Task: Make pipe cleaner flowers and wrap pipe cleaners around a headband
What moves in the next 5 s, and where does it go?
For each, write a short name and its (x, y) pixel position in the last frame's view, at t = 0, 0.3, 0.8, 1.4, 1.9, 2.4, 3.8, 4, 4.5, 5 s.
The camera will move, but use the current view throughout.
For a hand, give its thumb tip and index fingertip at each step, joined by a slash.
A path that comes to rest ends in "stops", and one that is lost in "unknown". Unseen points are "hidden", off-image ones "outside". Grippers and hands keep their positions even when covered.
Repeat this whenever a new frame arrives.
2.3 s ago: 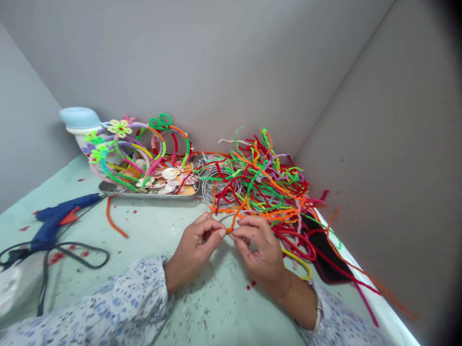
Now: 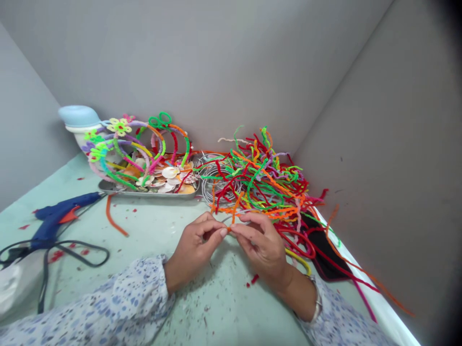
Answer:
orange pipe cleaner: (232, 226) (232, 225) (230, 226) (230, 229) (231, 230) (231, 232) (232, 233) (233, 235) (231, 239) (231, 243)

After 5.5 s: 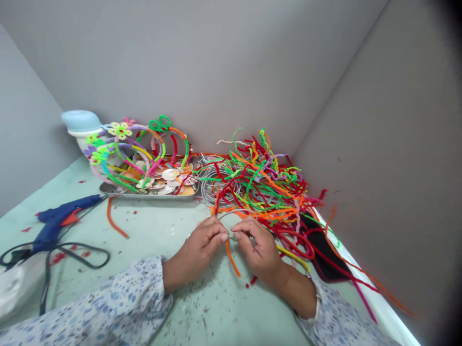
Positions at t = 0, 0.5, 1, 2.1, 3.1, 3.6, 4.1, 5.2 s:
orange pipe cleaner: (228, 247) (230, 240) (230, 240) (232, 234) (235, 229) (237, 227) (230, 235) (227, 230)
left hand: (228, 234)/(225, 247) (226, 228)/(227, 238) (225, 227)/(226, 237) (225, 228)/(225, 235) (226, 230)/(226, 237) (227, 234)/(227, 241) (230, 238)/(226, 240) (224, 231)/(224, 235)
right hand: (238, 233)/(232, 233) (240, 231)/(235, 229) (239, 236)/(233, 226) (234, 234)/(233, 232) (234, 233)/(235, 239) (235, 232)/(239, 243) (235, 233)/(240, 245) (234, 236)/(228, 233)

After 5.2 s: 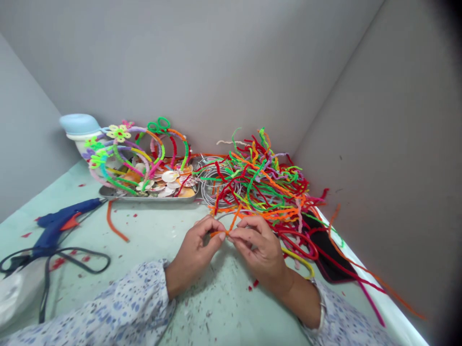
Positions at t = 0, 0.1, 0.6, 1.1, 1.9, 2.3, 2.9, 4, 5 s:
orange pipe cleaner: (228, 232) (228, 232) (228, 233) (227, 232) (227, 233) (227, 233) (228, 235) (231, 237) (233, 240)

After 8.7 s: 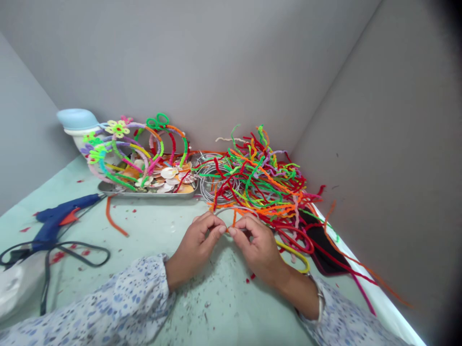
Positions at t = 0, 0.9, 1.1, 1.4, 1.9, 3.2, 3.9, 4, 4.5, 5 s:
orange pipe cleaner: (232, 225) (228, 225) (228, 225) (228, 225) (227, 226) (229, 233) (229, 233) (229, 233) (232, 235) (232, 236)
right hand: (232, 230)/(234, 235) (235, 231)/(228, 229) (235, 230)/(229, 227) (234, 230)/(228, 225) (234, 231)/(228, 224) (237, 228)/(233, 234) (237, 229)/(235, 238) (237, 229)/(234, 235) (238, 228)/(236, 238) (238, 228)/(239, 242)

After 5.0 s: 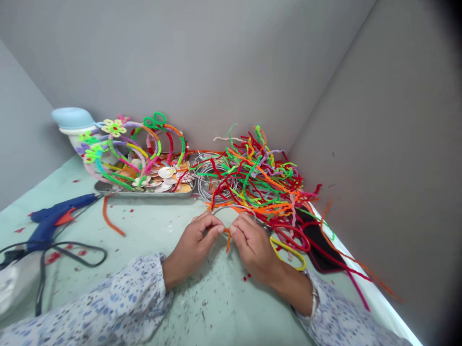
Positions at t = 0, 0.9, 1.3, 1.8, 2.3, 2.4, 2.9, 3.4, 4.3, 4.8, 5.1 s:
thin silver metal headband: (227, 206) (226, 202) (227, 202) (228, 201) (222, 204) (221, 203) stops
orange pipe cleaner: (229, 235) (229, 233) (229, 237) (232, 236) (228, 239) (229, 238) (218, 227) (219, 227) (223, 231) stops
left hand: (223, 226)/(223, 234) (225, 225)/(226, 235) (230, 227)/(226, 240) (231, 226)/(228, 239) (230, 232)/(229, 239) (227, 232)/(228, 238) (215, 219)/(217, 226) (217, 219)/(219, 227) (219, 220)/(222, 228) stops
right hand: (234, 226)/(236, 240) (235, 224)/(237, 238) (235, 226)/(236, 240) (238, 225)/(235, 235) (234, 222)/(229, 224) (231, 222)/(226, 223) (225, 228)/(222, 212) (226, 231)/(217, 218) (228, 229)/(221, 222) stops

